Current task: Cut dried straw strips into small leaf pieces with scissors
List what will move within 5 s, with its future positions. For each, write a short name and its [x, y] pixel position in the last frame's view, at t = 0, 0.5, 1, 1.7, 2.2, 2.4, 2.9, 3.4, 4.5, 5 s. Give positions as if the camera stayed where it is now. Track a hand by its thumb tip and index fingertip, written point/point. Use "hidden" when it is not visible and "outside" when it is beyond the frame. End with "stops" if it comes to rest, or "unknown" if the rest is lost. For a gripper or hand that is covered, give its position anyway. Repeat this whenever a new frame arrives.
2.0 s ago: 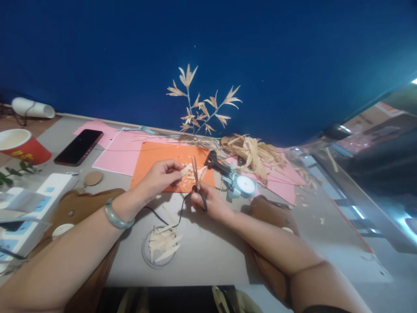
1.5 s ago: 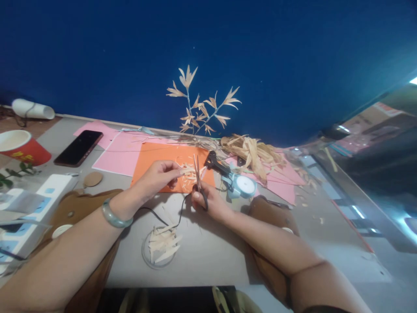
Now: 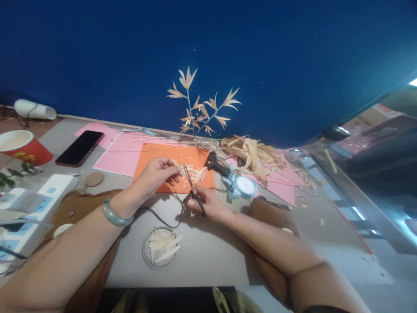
black-handled scissors: [193, 190] [192, 190] [191, 190] [191, 190] [192, 190] [197, 186] [213, 174] stops
dried straw strip: [180, 169] [180, 170] [179, 168] [179, 168] [178, 168] [179, 168] [175, 238] hidden hidden hidden
small straw leaf piece: hidden hidden hidden hidden hidden hidden [188, 206] [188, 206] [192, 209] [181, 238]
left hand: [182, 169]/[178, 171] [183, 172]/[179, 175] [182, 167]/[177, 171] [181, 168]/[177, 172] [182, 167]/[177, 171] [180, 168]/[175, 171] [172, 234]/[167, 236] [179, 202]/[176, 206] [181, 213]/[180, 214] [173, 238]/[170, 240]
right hand: [186, 202]/[195, 200] [185, 204]/[195, 201] [186, 204]/[196, 202] [186, 204]/[196, 202] [185, 202]/[197, 202] [188, 195]/[199, 197] [202, 178]/[206, 188] [203, 176]/[207, 185] stops

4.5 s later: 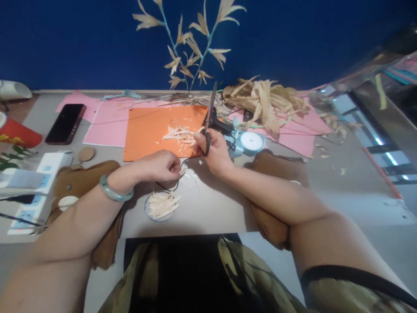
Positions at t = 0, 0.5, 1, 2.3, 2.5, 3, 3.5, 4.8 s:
black-handled scissors: [207, 128] [207, 126] [215, 122] [215, 122] [211, 124] [203, 129] [209, 131] [214, 129]
dried straw strip: hidden hidden hidden [169, 141] [172, 143] [171, 134] [182, 156] [181, 143]
small straw leaf piece: [183, 171] [170, 199] hidden hidden hidden hidden hidden hidden
pile of short straw strips: [181, 136] [181, 136] [191, 136] [180, 130] stops
left hand: [175, 176]/[173, 178] [166, 199]/[163, 201] [183, 145]/[191, 136] [166, 141]/[167, 136] [165, 142]/[169, 142] [174, 134]/[171, 138] [185, 152]/[183, 157] [184, 146]/[178, 149]
right hand: [195, 130]/[200, 143] [194, 131]/[201, 143] [202, 126]/[205, 138] [201, 127]/[204, 138] [198, 130]/[202, 138] [189, 138]/[197, 145] [187, 147]/[199, 142] [189, 144]/[201, 139]

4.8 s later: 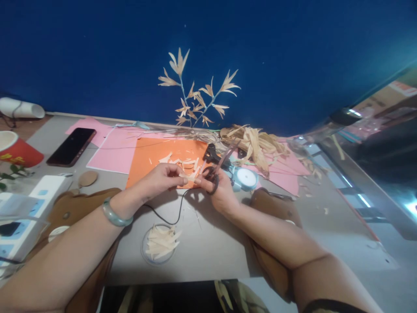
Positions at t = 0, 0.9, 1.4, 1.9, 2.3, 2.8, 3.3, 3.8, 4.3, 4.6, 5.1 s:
black-handled scissors: [218, 168] [191, 185] stops
dried straw strip: [188, 177] [177, 162] [176, 162] [175, 162] [175, 162] [178, 165] [182, 172] stops
left hand: [190, 181]/[184, 182] [180, 166]/[173, 167] [180, 166]/[172, 168] [179, 166]/[173, 168] [182, 165]/[173, 168] [181, 165]/[177, 172] [185, 171]/[179, 177] stops
right hand: [195, 179]/[205, 174] [184, 199]/[193, 196] [183, 200]/[194, 198] [183, 198]/[194, 198] [183, 197]/[194, 199] [185, 197]/[192, 195] [185, 197]/[193, 197] stops

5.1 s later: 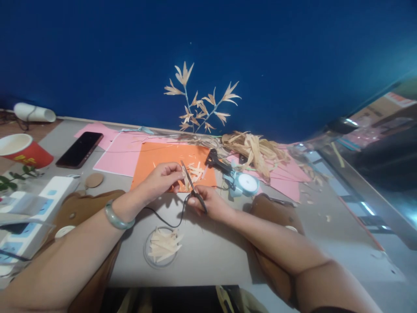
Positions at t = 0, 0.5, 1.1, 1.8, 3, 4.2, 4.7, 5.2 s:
black-handled scissors: [194, 188] [197, 184] [213, 177] [211, 177] [191, 188] stops
dried straw strip: [185, 176] [183, 173] [191, 187] [187, 174] [178, 164] [187, 178] stops
left hand: [188, 174]/[182, 179] [186, 177]/[179, 177] [190, 188]/[189, 190] [192, 178]/[188, 181] [185, 167]/[178, 170] [189, 175]/[187, 183] stops
right hand: [187, 200]/[198, 201] [188, 195]/[199, 198] [193, 191]/[202, 186] [193, 189]/[201, 186] [184, 202]/[197, 200] [187, 200]/[195, 199] [187, 201]/[200, 200] [187, 200]/[196, 199]

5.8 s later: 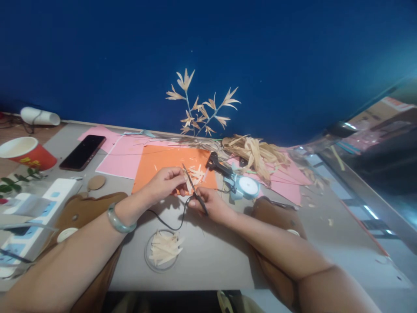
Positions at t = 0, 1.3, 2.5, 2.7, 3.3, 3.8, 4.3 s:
black-handled scissors: [195, 190] [211, 181] [192, 193] [192, 192] [193, 192] [196, 188] [225, 169]
dried straw strip: [188, 181] [187, 183] [177, 168] [177, 169] [177, 169] [177, 169] [172, 242]
left hand: [191, 177]/[186, 185] [191, 188]/[189, 189] [182, 174]/[180, 175] [182, 174]/[181, 176] [183, 173]/[179, 176] [182, 173]/[179, 176] [165, 239]/[163, 247]
right hand: [187, 202]/[201, 202] [192, 194]/[201, 190] [186, 206]/[198, 203] [186, 206]/[198, 203] [185, 207]/[198, 204] [187, 198]/[201, 200] [211, 172]/[215, 177]

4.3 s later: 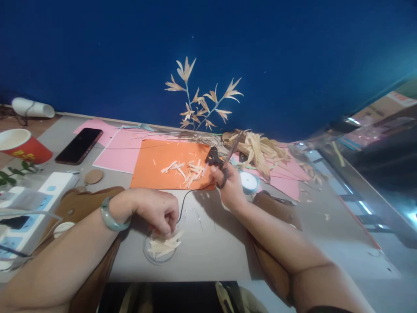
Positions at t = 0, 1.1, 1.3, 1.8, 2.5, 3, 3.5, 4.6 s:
black-handled scissors: [225, 163] [216, 169] [218, 171] [204, 176] [194, 184] stops
dried straw strip: hidden [193, 178] [193, 185] [188, 177] [186, 175] [186, 175] [186, 175] [180, 163]
left hand: [164, 233]/[162, 241] [190, 181]/[187, 183] [192, 189]/[190, 191] [191, 176]/[188, 174] [189, 170]/[185, 176] [189, 170]/[184, 177] [189, 170]/[182, 178] [183, 162]/[175, 164]
right hand: [211, 166]/[215, 172] [197, 181]/[207, 177] [198, 180]/[207, 176] [194, 185]/[202, 184] [186, 197]/[198, 194] [186, 197]/[199, 195] [187, 195]/[200, 196] [186, 198]/[197, 197]

